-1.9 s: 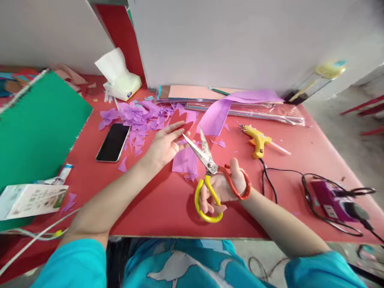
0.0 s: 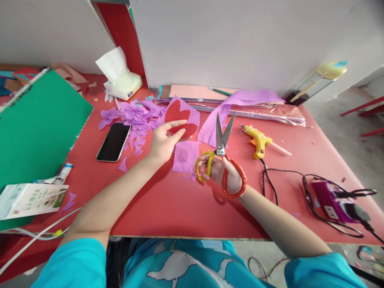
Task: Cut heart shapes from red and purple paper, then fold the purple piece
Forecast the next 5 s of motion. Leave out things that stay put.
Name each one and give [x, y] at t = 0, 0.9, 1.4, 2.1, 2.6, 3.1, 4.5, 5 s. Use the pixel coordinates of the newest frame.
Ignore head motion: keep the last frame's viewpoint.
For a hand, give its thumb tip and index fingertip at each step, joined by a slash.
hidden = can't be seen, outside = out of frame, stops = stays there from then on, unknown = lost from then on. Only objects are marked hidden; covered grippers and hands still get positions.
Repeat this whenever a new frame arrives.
scissors with red and yellow handles: [220, 153] [205, 156] [206, 155] [205, 155] stops
red heart-shaped template stacked on purple paper: [181, 118] [186, 121] [188, 124] [185, 123] [184, 122] [185, 121] [184, 121] [182, 120]
left hand: [186, 129]/[185, 122] [190, 137]/[193, 127] [191, 139]/[194, 130] [191, 138]/[195, 130] [190, 136]/[192, 126] [191, 137]/[193, 128] [188, 136]/[190, 123] [187, 136]/[188, 119]
right hand: [223, 156]/[202, 162] [203, 168]/[189, 160] [207, 163]/[189, 160] [206, 163]/[189, 161] [206, 162]/[191, 161] [204, 164]/[190, 161] [205, 158]/[192, 165] [204, 158]/[196, 170]

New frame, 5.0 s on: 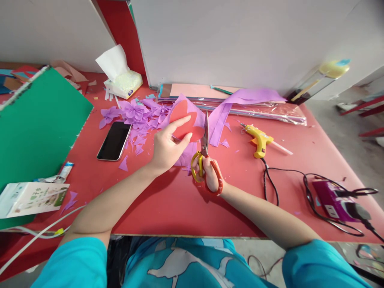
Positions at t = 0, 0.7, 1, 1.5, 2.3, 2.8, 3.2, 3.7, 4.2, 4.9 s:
scissors with red and yellow handles: [205, 151] [204, 150] [199, 152] [198, 152] [202, 150] [203, 149] [202, 149] [209, 148] [217, 148] [220, 147]
red heart-shaped template stacked on purple paper: [183, 118] [182, 119] [180, 116] [176, 114] [183, 122] [183, 124] [181, 124] [181, 124] [194, 141] [198, 141]
left hand: [188, 134]/[189, 117] [187, 134]/[188, 115] [182, 132]/[185, 112] [177, 127]/[180, 109] [182, 136]/[188, 118] [183, 136]/[189, 119] [182, 136]/[187, 118] [181, 136]/[187, 117] [192, 152]/[203, 138] [190, 143]/[196, 135]
right hand: [205, 157]/[197, 169] [198, 155]/[201, 174] [194, 161]/[189, 167] [209, 160]/[191, 168] [215, 160]/[191, 164] [209, 158]/[196, 167] [205, 157]/[198, 169] [208, 151]/[198, 162] [199, 155]/[205, 163] [201, 152]/[206, 161]

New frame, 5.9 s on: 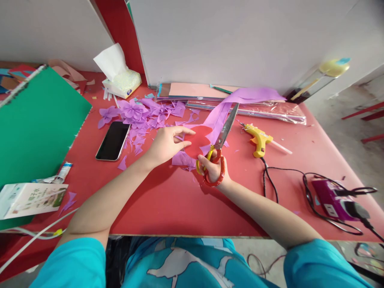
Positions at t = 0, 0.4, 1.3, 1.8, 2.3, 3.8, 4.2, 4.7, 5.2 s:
red heart-shaped template stacked on purple paper: [197, 140] [199, 142] [199, 142] [200, 142] [201, 142] [201, 147] [203, 145] [201, 142] [183, 116]
left hand: [190, 144]/[194, 134] [192, 145]/[196, 136] [192, 146]/[195, 135] [193, 145]/[196, 136] [195, 144]/[196, 135] [197, 148]/[188, 151] [193, 146]/[201, 134] [192, 148]/[200, 141] [185, 134]/[183, 117]
right hand: [198, 154]/[203, 161] [203, 151]/[206, 158] [203, 151]/[207, 159] [202, 152]/[206, 160] [202, 153]/[207, 161] [204, 148]/[212, 155] [205, 146]/[213, 155] [206, 146]/[210, 153] [211, 149]/[200, 150]

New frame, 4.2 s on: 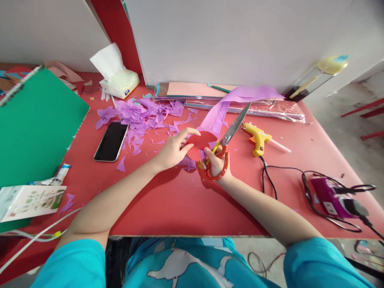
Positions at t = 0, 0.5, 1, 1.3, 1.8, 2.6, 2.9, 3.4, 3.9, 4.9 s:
scissors with red and yellow handles: [223, 143] [222, 142] [211, 145] [208, 148] [198, 156] stops
red heart-shaped template stacked on purple paper: [201, 145] [199, 141] [181, 116] [176, 110] [181, 118] [183, 120] [182, 119] [181, 119] [183, 119] [187, 120]
left hand: [191, 145]/[199, 133] [191, 148]/[198, 140] [183, 134]/[181, 117] [180, 132]/[176, 111] [189, 136]/[181, 117] [190, 138]/[182, 121] [190, 138]/[181, 120] [190, 139]/[181, 118] [187, 138]/[183, 114] [188, 139]/[186, 116]
right hand: [204, 146]/[212, 155] [205, 146]/[209, 152] [209, 149]/[199, 149] [210, 163]/[195, 154] [204, 176]/[186, 165] [203, 176]/[185, 165] [201, 174]/[185, 167] [198, 176]/[186, 169] [199, 174]/[185, 168] [205, 175]/[185, 168]

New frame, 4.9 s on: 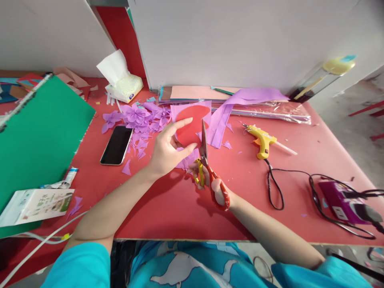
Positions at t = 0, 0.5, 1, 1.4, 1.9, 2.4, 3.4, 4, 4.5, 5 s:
red heart-shaped template stacked on purple paper: [191, 125] [191, 125] [190, 125] [192, 127] [191, 127] [190, 128] [191, 129] [190, 130] stops
left hand: [193, 143]/[191, 121] [192, 143]/[191, 120] [191, 144]/[191, 119] [191, 148]/[193, 121] [190, 147]/[192, 119] [190, 146]/[190, 118] [191, 148]/[193, 119] stops
right hand: [210, 180]/[190, 171] [209, 179]/[190, 170] [209, 177]/[190, 173] [209, 178]/[189, 171] [211, 176]/[190, 173] [208, 176]/[191, 175] [214, 176]/[188, 173] stops

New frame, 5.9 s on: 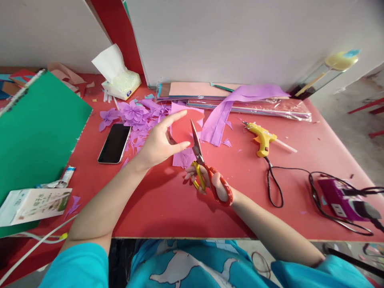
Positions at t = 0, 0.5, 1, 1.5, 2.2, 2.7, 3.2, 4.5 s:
scissors with red and yellow handles: [200, 159] [228, 148] [241, 150] [220, 152] [228, 150] [228, 150] [216, 153] [213, 161]
red heart-shaped template stacked on purple paper: [185, 125] [202, 141] [206, 150] [197, 160] [197, 162] [197, 163] [181, 132] [193, 141]
left hand: [189, 143]/[188, 112] [202, 157]/[203, 128] [208, 163]/[212, 140] [200, 155]/[198, 136] [196, 156]/[202, 149] [192, 157]/[202, 158] [174, 132]/[180, 123] [186, 141]/[192, 131]
right hand: [217, 174]/[187, 174] [212, 159]/[211, 157] [210, 157]/[222, 153] [202, 166]/[208, 159] [205, 161]/[213, 159] [206, 160]/[211, 156] [215, 168]/[203, 159] [225, 171]/[199, 171]

